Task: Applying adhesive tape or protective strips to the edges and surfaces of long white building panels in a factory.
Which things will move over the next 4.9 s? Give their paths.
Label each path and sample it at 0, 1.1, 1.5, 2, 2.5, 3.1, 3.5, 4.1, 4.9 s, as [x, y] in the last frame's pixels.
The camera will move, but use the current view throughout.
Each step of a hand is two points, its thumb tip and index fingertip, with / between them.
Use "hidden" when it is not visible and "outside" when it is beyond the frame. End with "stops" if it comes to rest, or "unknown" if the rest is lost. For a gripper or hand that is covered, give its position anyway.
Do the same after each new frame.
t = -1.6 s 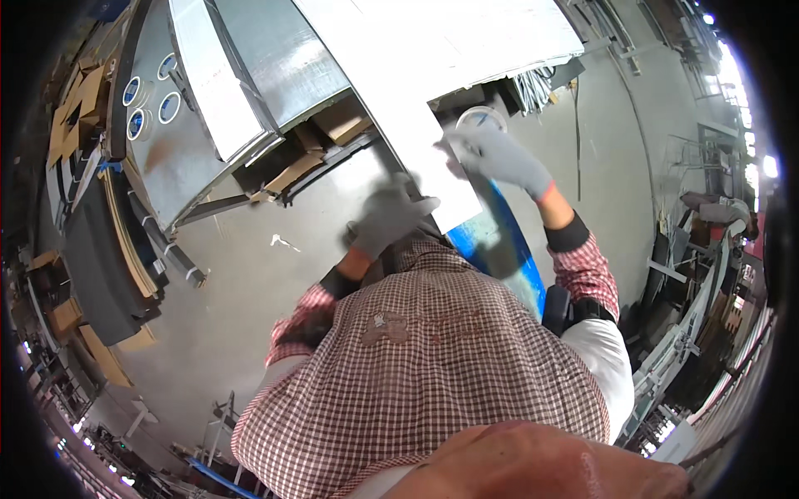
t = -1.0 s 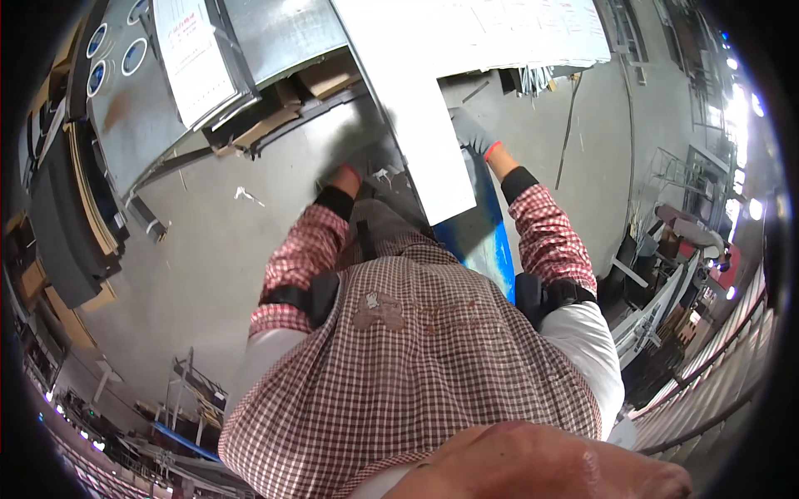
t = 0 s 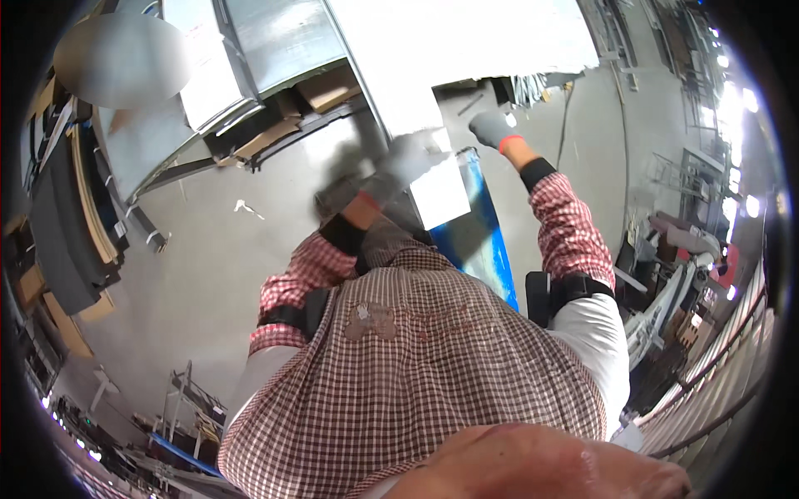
roll of white tape: [504, 122] [465, 162] [444, 183] [462, 126] [457, 126] [437, 148] [437, 149] [439, 152] [485, 138]
bundle of long white panels: [393, 75] [393, 75] [402, 124] [416, 130] [424, 152] [467, 226] [467, 226] [469, 251] [491, 249]
left hand: [432, 145]/[431, 122] [398, 167]/[405, 164] [430, 184]/[431, 168] [454, 156]/[438, 126] [392, 107]/[357, 95] [418, 168]/[383, 136] [388, 154]/[389, 139] [434, 167]/[438, 157] [457, 168]/[457, 138]
right hand: [468, 130]/[470, 130] [437, 142]/[430, 137] [414, 186]/[442, 138] [460, 143]/[460, 141] [460, 128]/[459, 128] [454, 159]/[429, 146] [443, 128]/[435, 124] [425, 175]/[456, 131] [479, 151]/[474, 139]

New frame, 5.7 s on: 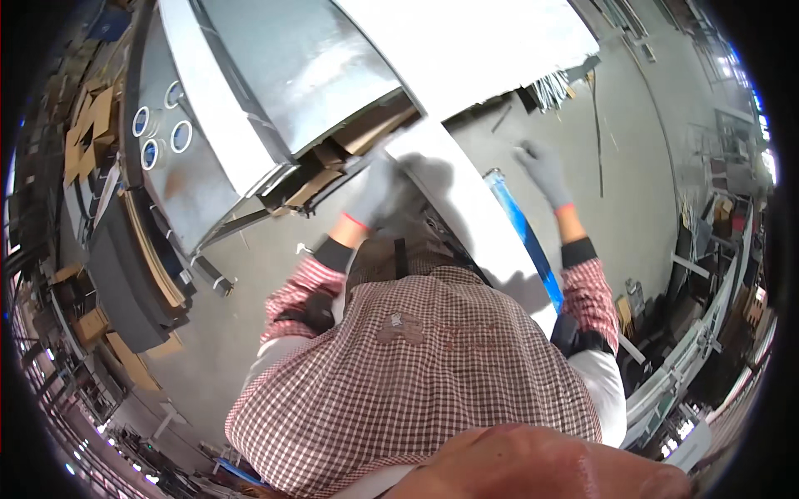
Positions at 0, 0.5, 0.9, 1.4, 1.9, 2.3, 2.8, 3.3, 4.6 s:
roll of white tape: [523, 151] [522, 174] [505, 180] [519, 156] [518, 135] [498, 155] [487, 165] [478, 172] [493, 159]
bundle of long white panels: [474, 218] [235, 58] [266, 87] stops
bundle of long white panels: hidden hidden [390, 33] [384, 48] [427, 92] [436, 84] [444, 100] [437, 98] [460, 128]
left hand: [405, 146]/[397, 129] [314, 77]/[305, 62] [394, 90]/[391, 96] [418, 91]/[419, 91] [491, 174]/[484, 175] [477, 187]/[457, 148] [450, 177]/[456, 171] [467, 181]/[468, 171] [470, 173]/[459, 158]
right hand: [519, 152]/[520, 149] [526, 172]/[521, 158] [495, 189]/[504, 178] [508, 160]/[516, 153] [485, 153]/[499, 134] [498, 173]/[494, 158] [488, 145]/[481, 137] [464, 179]/[485, 138] [506, 161]/[487, 158]

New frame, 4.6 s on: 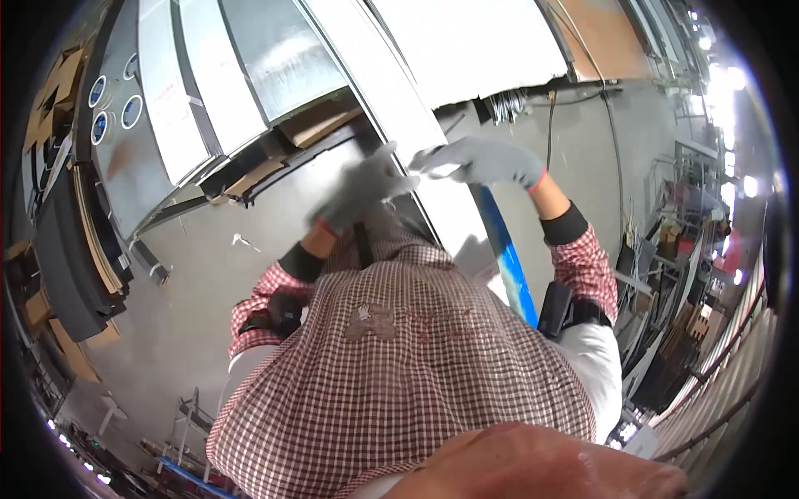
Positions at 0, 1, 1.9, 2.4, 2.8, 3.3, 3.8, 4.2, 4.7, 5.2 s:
roll of white tape: [439, 166] [463, 155] [474, 161] [420, 175] [454, 174] [488, 174] [512, 132] [476, 327] [425, 302] [417, 278]
bundle of long white panels: [412, 131] [405, 122] [450, 204] [465, 222] [465, 222] [478, 239] [483, 231] [492, 269] [520, 311] [386, 313]
left hand: [414, 178]/[405, 161] [444, 170]/[446, 160] [440, 192]/[409, 165] [401, 182]/[384, 143] [422, 192]/[422, 190] [456, 180]/[459, 168] [474, 163]/[467, 151] [465, 258]/[494, 261] [390, 248]/[404, 224] [371, 289]/[373, 269]
right hand: [453, 169]/[434, 165] [427, 171]/[445, 138] [475, 174]/[469, 169] [442, 170]/[413, 168] [447, 162]/[442, 153] [440, 179]/[461, 146] [487, 151]/[489, 146] [481, 308]/[474, 298] [427, 293]/[436, 283] [367, 305]/[391, 262]

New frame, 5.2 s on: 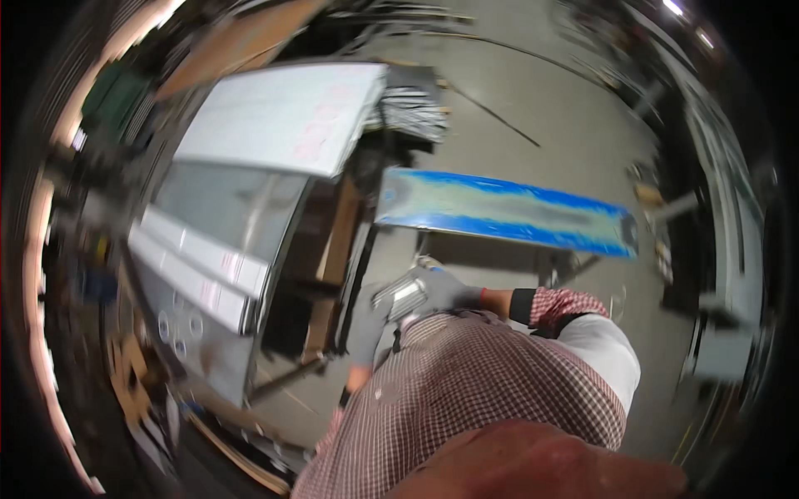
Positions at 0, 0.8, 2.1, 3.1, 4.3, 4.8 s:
roll of white tape: [428, 266] hidden [423, 159] [333, 123] [375, 158] [385, 153]
bundle of long white panels: [402, 297] [332, 146] [201, 223] stops
bundle of long white panels: hidden hidden [274, 152] [289, 161] [313, 158] [325, 164]
left hand: [383, 293]/[377, 282] [317, 181]/[338, 147] [319, 176]/[330, 178] [316, 170]/[321, 170] [382, 180]/[355, 179] [383, 208]/[374, 202]
right hand: [412, 316]/[402, 274] [668, 120]/[672, 108] [411, 165]/[421, 165] [327, 141]/[329, 140] [390, 158]/[377, 164] [397, 167]/[395, 169]

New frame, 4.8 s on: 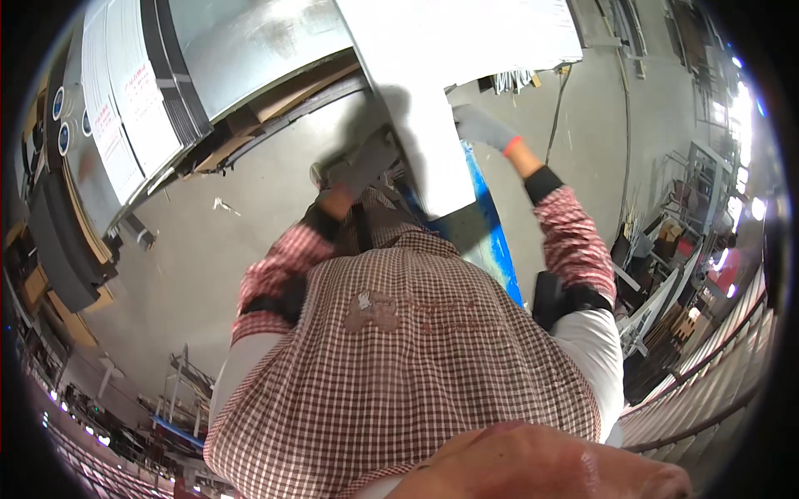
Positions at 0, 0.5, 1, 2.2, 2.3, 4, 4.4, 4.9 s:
roll of white tape: [466, 165] [475, 155] [482, 147] [488, 140] [482, 153] [470, 102] [471, 138] [481, 143]
bundle of long white panels: [402, 75] [402, 75] [403, 66] [430, 125] [432, 125] [433, 133] [463, 209] [465, 227]
left hand: [393, 149]/[395, 130] [412, 161]/[413, 157] [466, 157]/[461, 149] [425, 157]/[413, 141] [423, 168]/[415, 148] [428, 130]/[419, 97] [438, 169]/[411, 141] [395, 183]/[389, 148]
right hand: [453, 139]/[449, 130] [463, 117]/[465, 110] [447, 170]/[462, 137] [492, 149]/[480, 135] [482, 163]/[467, 149] [472, 116]/[469, 110] [474, 143]/[475, 141] [479, 147]/[469, 141]

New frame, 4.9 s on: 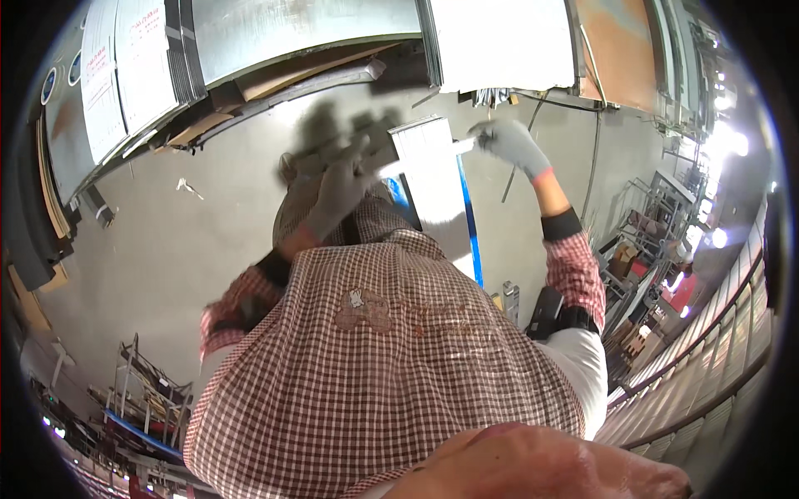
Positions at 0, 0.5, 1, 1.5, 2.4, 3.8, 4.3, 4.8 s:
roll of white tape: [469, 143] [367, 151] [471, 173] [470, 135] [502, 139] [534, 81] [518, 34] [490, 113]
bundle of long white panels: [446, 225] [445, 234] [453, 240] [460, 235] [405, 149] outside stops
bundle of long white panels: hidden hidden hidden hidden hidden outside [435, 8] [451, 50]
left hand: [380, 174]/[377, 139] [384, 157]/[383, 147] [464, 184]/[466, 164] [459, 160]/[453, 140] [319, 20]/[327, 17] [432, 45]/[431, 47] [442, 89]/[439, 82] [469, 167]/[434, 152]
right hand: [468, 147]/[458, 140] [413, 169]/[447, 129] [428, 160]/[460, 133] [471, 145]/[468, 130] [498, 138]/[495, 131] [512, 85]/[514, 78] [500, 49]/[496, 42] [476, 141]/[472, 135]

